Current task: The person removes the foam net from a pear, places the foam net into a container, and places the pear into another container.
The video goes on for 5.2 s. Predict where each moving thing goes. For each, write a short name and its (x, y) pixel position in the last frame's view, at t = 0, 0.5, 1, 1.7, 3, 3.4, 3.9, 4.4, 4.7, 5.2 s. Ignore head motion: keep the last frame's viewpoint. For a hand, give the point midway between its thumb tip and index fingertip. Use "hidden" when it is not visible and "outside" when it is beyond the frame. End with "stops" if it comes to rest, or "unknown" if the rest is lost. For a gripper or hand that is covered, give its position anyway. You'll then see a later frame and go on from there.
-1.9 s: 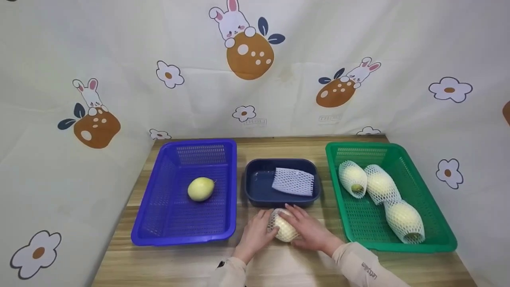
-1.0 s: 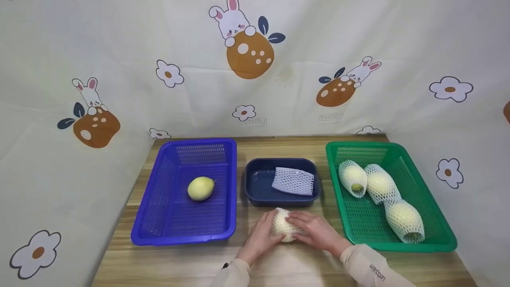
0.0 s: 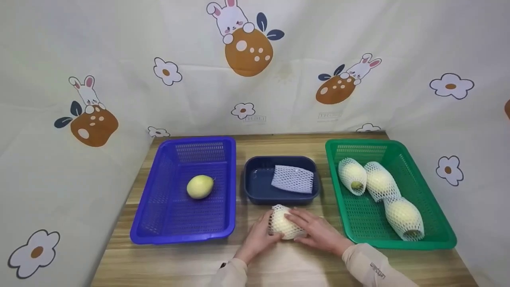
right hand: (287, 230) (284, 228) (289, 228) (287, 227) (289, 227) (285, 227) (285, 228) (288, 226) (290, 225) (295, 221)

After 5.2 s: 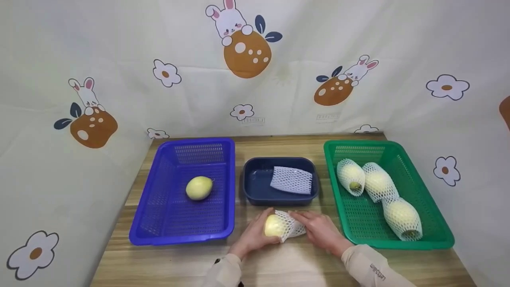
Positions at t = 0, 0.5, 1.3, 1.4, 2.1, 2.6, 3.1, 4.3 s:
yellow pear: (275, 226) (274, 226) (249, 194) (243, 188) (208, 172) (189, 178) (179, 187) (178, 203)
white foam net: (291, 226) (290, 224) (293, 183) (294, 180) (292, 159) (291, 160) (287, 162) (286, 183)
left hand: (274, 227) (275, 228) (248, 195) (243, 189) (207, 172) (188, 178) (177, 186) (176, 200)
right hand: (294, 222) (291, 219) (301, 182) (300, 177) (299, 158) (297, 157) (291, 160) (285, 187)

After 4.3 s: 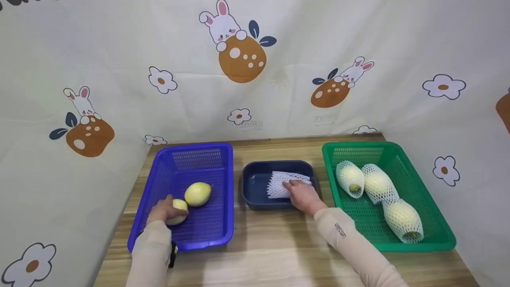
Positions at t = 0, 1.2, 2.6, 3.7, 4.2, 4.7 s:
left hand: (175, 207) (174, 210) (192, 182) (231, 194) stops
right hand: (284, 191) (278, 201) (298, 177) (372, 181) (384, 196) unknown

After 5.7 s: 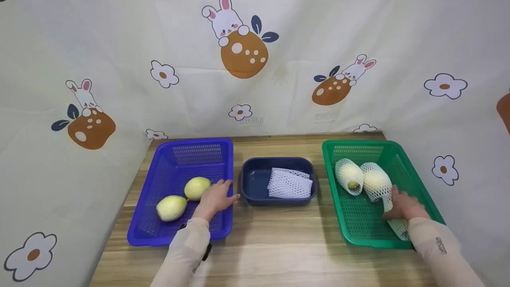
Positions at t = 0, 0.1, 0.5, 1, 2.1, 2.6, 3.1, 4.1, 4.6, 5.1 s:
yellow pear: (399, 212) (399, 210) (398, 200) (391, 187) (305, 199) (290, 218) (288, 220) (283, 223) stops
white foam net: (398, 216) (399, 214) (398, 204) (391, 190) (304, 199) (288, 218) (285, 221) (280, 224) stops
right hand: (385, 205) (384, 202) (380, 193) (374, 178) (293, 199) (278, 220) (276, 224) (272, 228) (271, 227) (278, 225)

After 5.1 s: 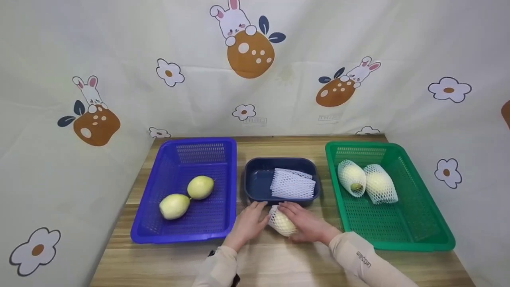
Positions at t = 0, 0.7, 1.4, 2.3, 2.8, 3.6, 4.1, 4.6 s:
left hand: (265, 211) (273, 221) (275, 220) (277, 220) (274, 219) (270, 219) (273, 221) (275, 223)
right hand: (281, 225) (283, 226) (282, 229) (288, 228) stops

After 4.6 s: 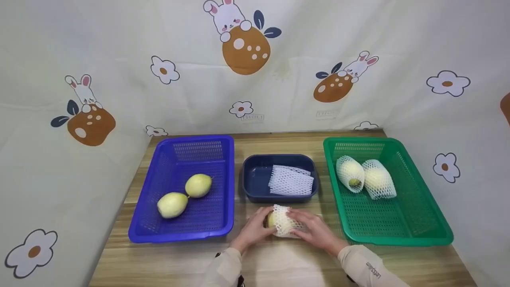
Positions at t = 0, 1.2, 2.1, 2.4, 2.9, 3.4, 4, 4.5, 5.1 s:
yellow pear: (280, 221) (282, 222) (280, 222) (279, 222) (279, 223) (278, 224) (275, 223) (275, 223) (270, 216)
white foam net: (287, 221) (289, 222) (289, 223) (290, 225) (290, 226) (292, 228) (293, 229) (295, 228) (294, 216)
right hand: (285, 225) (284, 224) (282, 227) (283, 227) (282, 228) (284, 225) (289, 224) (292, 222) (293, 211)

